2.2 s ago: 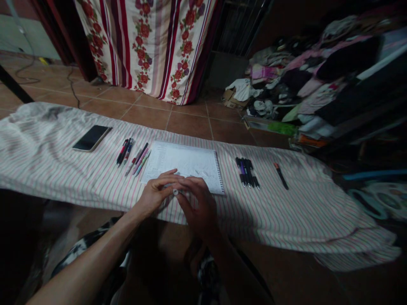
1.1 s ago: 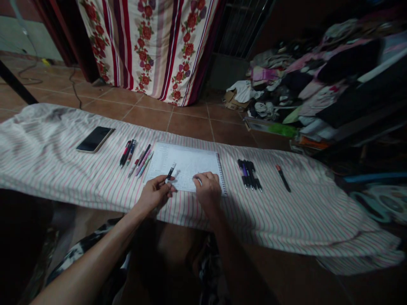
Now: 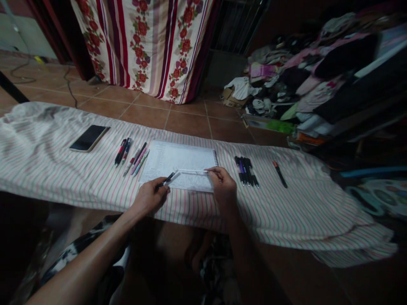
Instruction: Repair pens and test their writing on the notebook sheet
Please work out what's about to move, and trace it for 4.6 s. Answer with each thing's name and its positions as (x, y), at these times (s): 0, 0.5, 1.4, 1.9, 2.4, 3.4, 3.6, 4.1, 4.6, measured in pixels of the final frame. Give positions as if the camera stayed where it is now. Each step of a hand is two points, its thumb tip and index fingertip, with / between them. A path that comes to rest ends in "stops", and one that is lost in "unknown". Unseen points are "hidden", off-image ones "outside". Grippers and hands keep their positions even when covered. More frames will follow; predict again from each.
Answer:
black and white pen barrel: (169, 178) (171, 181) (178, 189) (183, 188) (182, 184) (175, 179) (175, 179) (176, 180) (178, 181)
thin white ink refill: (193, 171) (196, 173) (194, 182) (193, 183) (193, 175) (184, 170) (184, 170) (185, 171) (188, 173)
left hand: (168, 187)/(171, 182) (169, 189)/(172, 182) (175, 196)/(182, 190) (181, 193)/(184, 195) (180, 190)/(182, 193) (176, 185)/(177, 185) stops
right hand: (212, 172)/(209, 172) (214, 173)/(212, 172) (205, 177)/(206, 168) (198, 179)/(199, 169) (205, 175)/(205, 167) (196, 172)/(196, 173) (195, 172)/(196, 173) (196, 168)/(197, 168) (202, 172)/(198, 169)

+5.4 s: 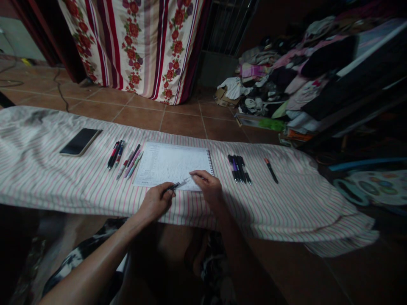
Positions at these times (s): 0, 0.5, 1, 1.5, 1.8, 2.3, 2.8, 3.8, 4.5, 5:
right hand: (195, 177)/(190, 175) (194, 178)/(189, 177) (193, 180)/(188, 179) (193, 183)/(190, 177) (191, 184)/(189, 178) (191, 183)/(189, 177) (206, 174)/(204, 169) (199, 171)/(198, 166) (203, 171)/(201, 168) (199, 171)/(196, 169)

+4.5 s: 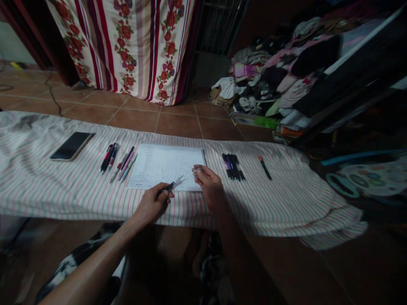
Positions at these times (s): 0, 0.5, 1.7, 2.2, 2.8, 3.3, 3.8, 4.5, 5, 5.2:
black and white pen barrel: (170, 186) (172, 186) (172, 187) (171, 187) (171, 187) (172, 193) (175, 245) hidden hidden hidden
small pen tip cone: (195, 170) (188, 172) (186, 174) (183, 176) (183, 177) (184, 183) (197, 236) outside hidden hidden
left hand: (169, 191)/(172, 193) (169, 192)/(172, 195) (169, 192)/(173, 195) (169, 192)/(173, 195) (169, 192)/(173, 194) (169, 198)/(175, 193) (165, 255)/(180, 236) unknown
right hand: (196, 171)/(195, 167) (192, 171)/(190, 169) (186, 175)/(184, 171) (182, 177)/(181, 174) (182, 178)/(181, 175) (183, 185)/(182, 183) (192, 247)/(192, 233) unknown

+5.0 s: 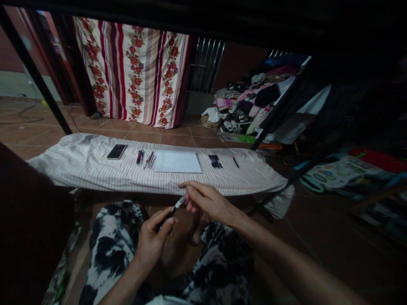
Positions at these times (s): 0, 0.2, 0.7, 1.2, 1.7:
right hand: (185, 191)/(179, 194) (186, 200)/(179, 197) (185, 200)/(193, 210) (188, 198)/(181, 196) (189, 199)/(194, 207)

